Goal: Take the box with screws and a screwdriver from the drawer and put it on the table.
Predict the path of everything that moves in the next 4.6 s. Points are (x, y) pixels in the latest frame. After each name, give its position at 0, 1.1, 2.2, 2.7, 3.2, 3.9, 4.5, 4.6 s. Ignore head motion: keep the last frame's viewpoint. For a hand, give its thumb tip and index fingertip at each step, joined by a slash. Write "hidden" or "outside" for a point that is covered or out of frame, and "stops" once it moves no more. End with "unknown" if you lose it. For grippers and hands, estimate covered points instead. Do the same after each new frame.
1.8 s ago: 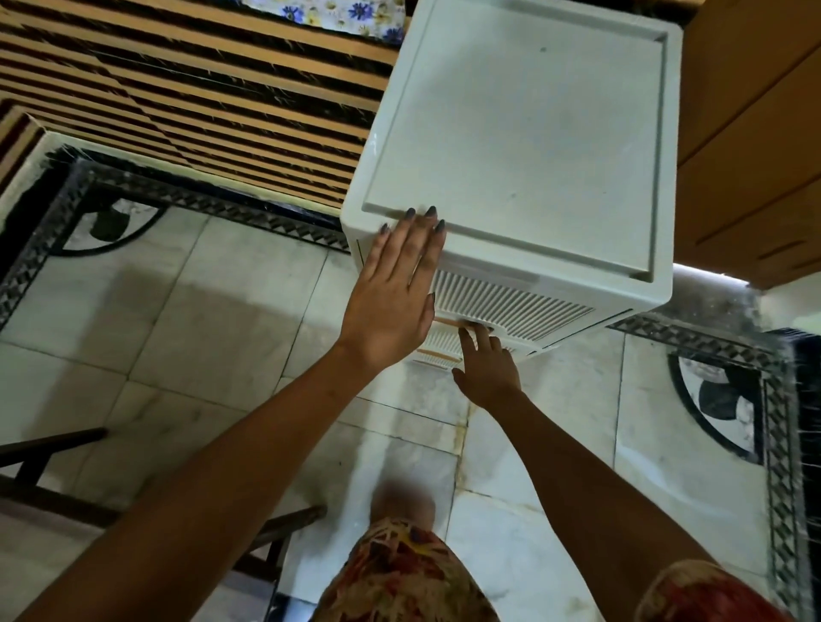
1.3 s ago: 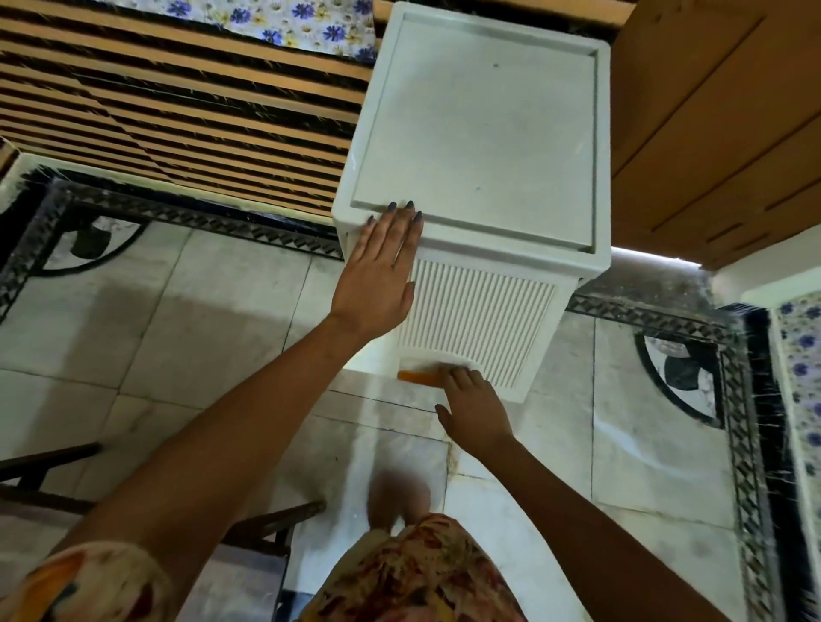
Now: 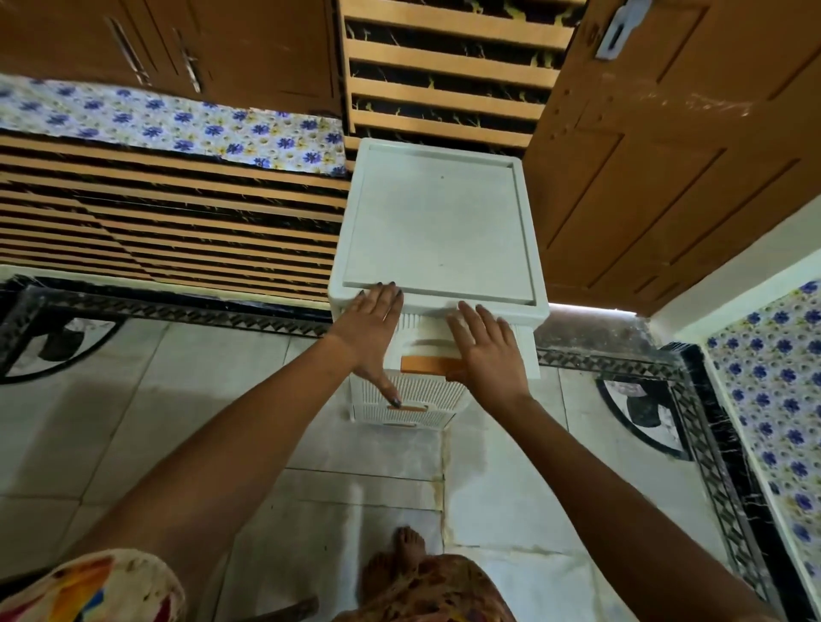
white ribbed cabinet flap with orange handle: (434, 349) (437, 329) stops
cream plastic box with small parts: hidden hidden (373, 326) (382, 332) (390, 353) (386, 459) (240, 533) (191, 601)
yellow screwdriver: hidden (424, 345) (424, 345) (428, 339) (433, 364) (447, 470) (298, 527) (255, 576)
left hand: (399, 398)/(401, 286) (411, 378)/(406, 331) (384, 347)/(370, 330) (372, 338)/(365, 343) (378, 372)/(370, 369) (364, 493)/(353, 484) (228, 590)/(221, 579) outside
right hand: (451, 376)/(454, 313) (445, 378)/(453, 339) (420, 361)/(422, 336) (439, 349)/(434, 345) (441, 392)/(438, 378) (455, 508)/(449, 474) (342, 513)/(324, 494) (312, 544)/(290, 525)

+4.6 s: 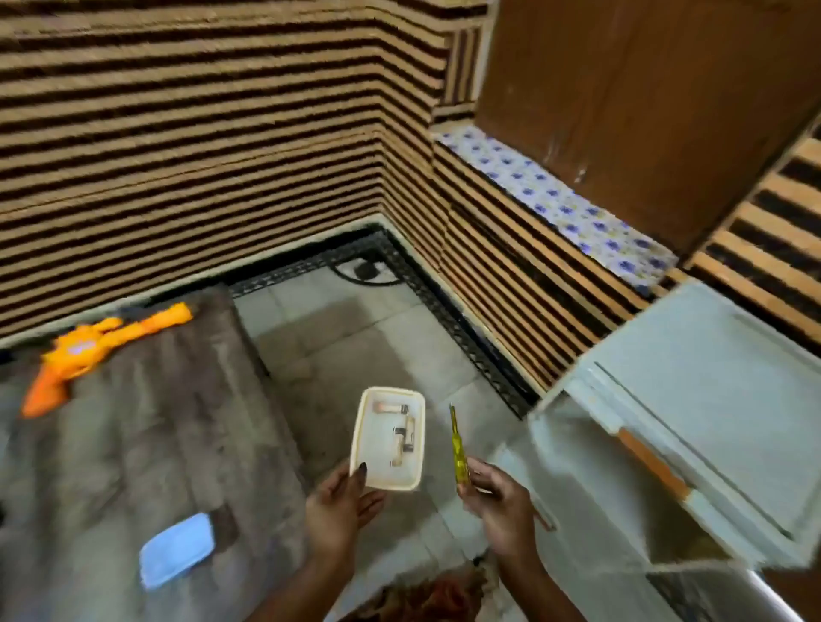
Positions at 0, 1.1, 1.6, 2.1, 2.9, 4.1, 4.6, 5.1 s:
cream plastic box with small parts: (389, 439) outside outside outside outside (92, 403) (115, 433) (115, 437)
yellow screwdriver: (458, 451) outside outside outside outside (39, 421) (93, 453) (76, 464)
left hand: (362, 468)/(362, 458) outside outside outside outside (80, 408)/(96, 407) (98, 440)/(114, 435) (105, 443)/(121, 435)
right hand: (456, 488)/(458, 462) outside outside outside outside (69, 466)/(79, 452) (106, 492)/(124, 484) (112, 496)/(129, 486)

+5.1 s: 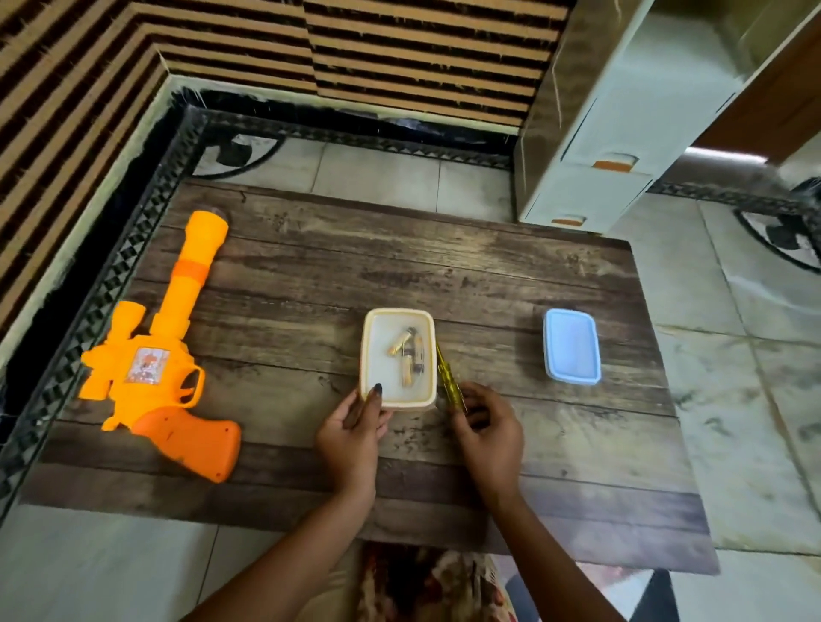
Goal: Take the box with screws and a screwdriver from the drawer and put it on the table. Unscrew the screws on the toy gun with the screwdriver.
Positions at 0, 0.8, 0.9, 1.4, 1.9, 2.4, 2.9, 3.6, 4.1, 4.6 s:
cream plastic box with small parts: (399, 358) (380, 407) stops
yellow screwdriver: (449, 382) (463, 401) (462, 405) (469, 394) (421, 422) (401, 455) (345, 474) (298, 491) (293, 483) (287, 474)
orange toy gun: (153, 359) (153, 359) (153, 359) (153, 359) (191, 347) (230, 358) (238, 346) stops
left hand: (378, 392)/(361, 386) (340, 427)/(332, 407) (341, 429)/(332, 407) (199, 427)/(127, 443) (247, 397)/(202, 412) (240, 408)/(241, 392) (226, 410)/(240, 383) (241, 408)/(252, 390) (240, 409)/(250, 391) (239, 410)/(245, 396)
right hand: (455, 410)/(459, 384) (458, 426)/(467, 414) (458, 428)/(464, 418) (475, 423)/(474, 400) (440, 447)/(443, 451) (424, 518)/(432, 440) (374, 458)/(372, 460) (317, 478)/(315, 472) (307, 469)/(299, 473) (301, 476)/(287, 468)

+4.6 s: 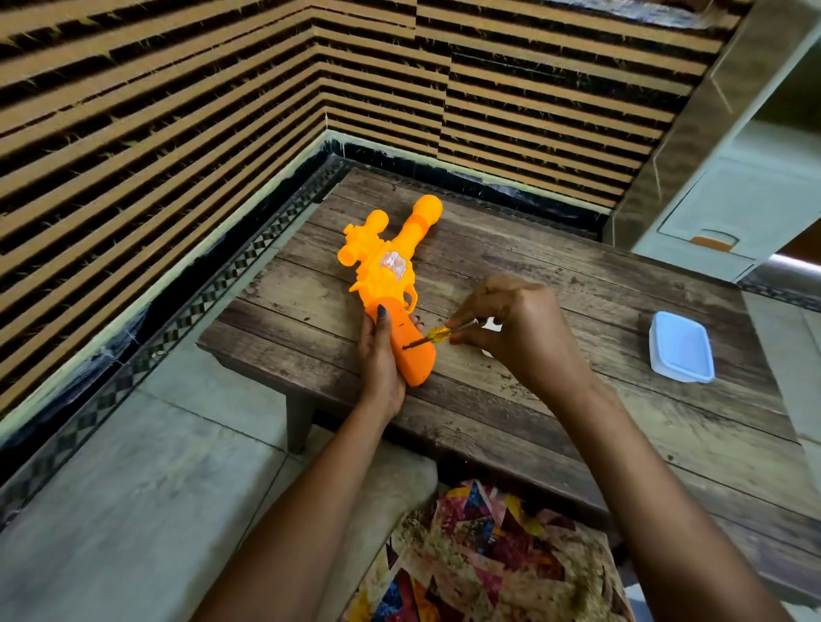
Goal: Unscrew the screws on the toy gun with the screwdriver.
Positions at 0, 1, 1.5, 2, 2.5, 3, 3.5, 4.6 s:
yellow screwdriver: (440, 333) (430, 323) (439, 330) (441, 328) (441, 323) (438, 321) (437, 324) (429, 316)
right hand: (449, 341)/(444, 325) (433, 328)/(429, 304) (447, 314)/(451, 288) (460, 319)/(459, 280) (468, 317)/(457, 284) (457, 312)/(456, 280) (454, 313)/(461, 296) (443, 301)/(439, 275)

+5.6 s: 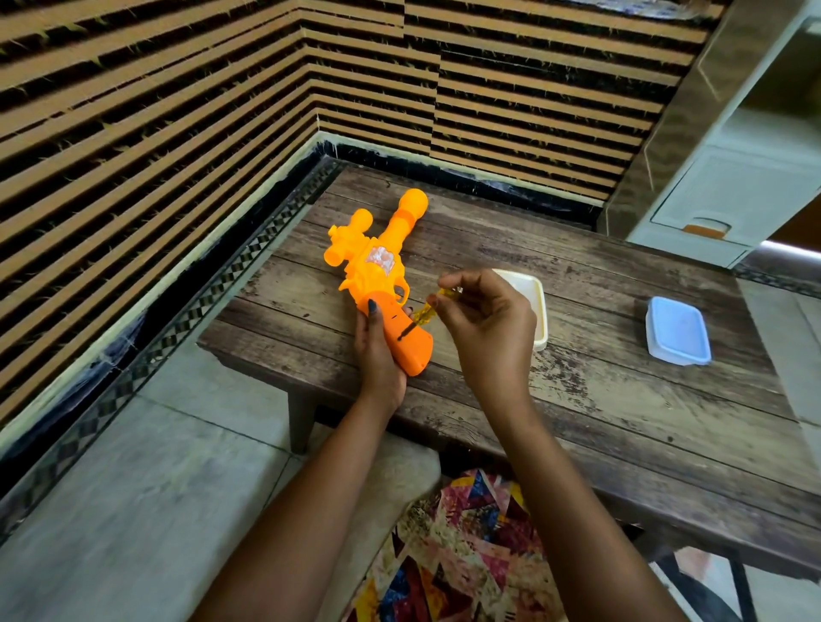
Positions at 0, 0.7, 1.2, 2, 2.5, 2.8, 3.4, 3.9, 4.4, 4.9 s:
yellow screwdriver: (427, 312) (443, 312) (432, 311) (426, 301) (411, 303) (411, 296) (408, 301) (415, 304) stops
right hand: (433, 294)/(441, 277) (465, 302)/(463, 269) (449, 305)/(441, 266) (449, 282)/(434, 255) (408, 274)/(413, 245) (433, 275)/(410, 250) (415, 272)/(410, 250) (426, 268)/(426, 254) (413, 271)/(423, 261) (428, 272)/(426, 260)

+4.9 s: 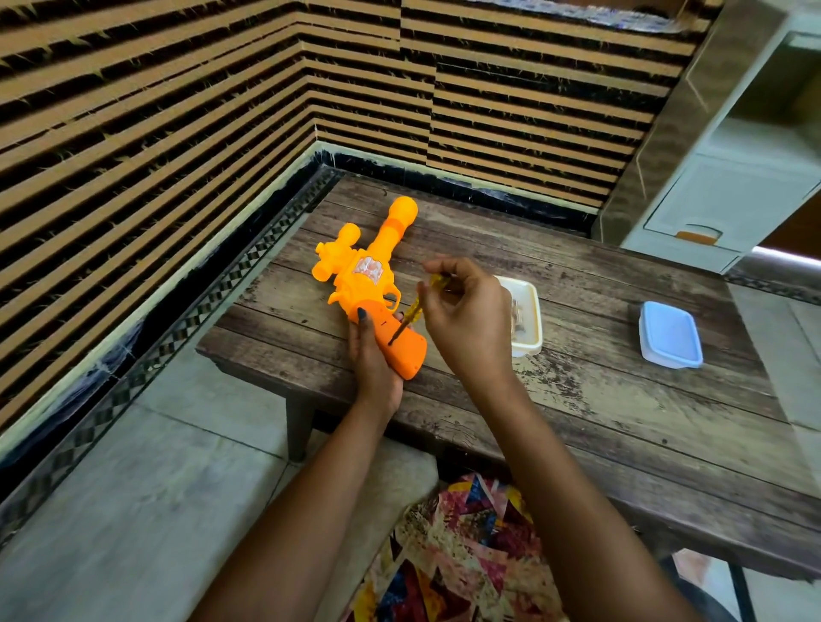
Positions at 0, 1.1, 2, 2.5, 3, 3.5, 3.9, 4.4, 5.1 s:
right hand: (424, 277)/(422, 265) (437, 298)/(435, 276) (417, 271)/(416, 281) (419, 282)/(419, 272) (424, 297)/(403, 268) (412, 278)/(417, 256) (404, 279)/(404, 262) (427, 280)/(405, 253) (415, 276)/(412, 252)

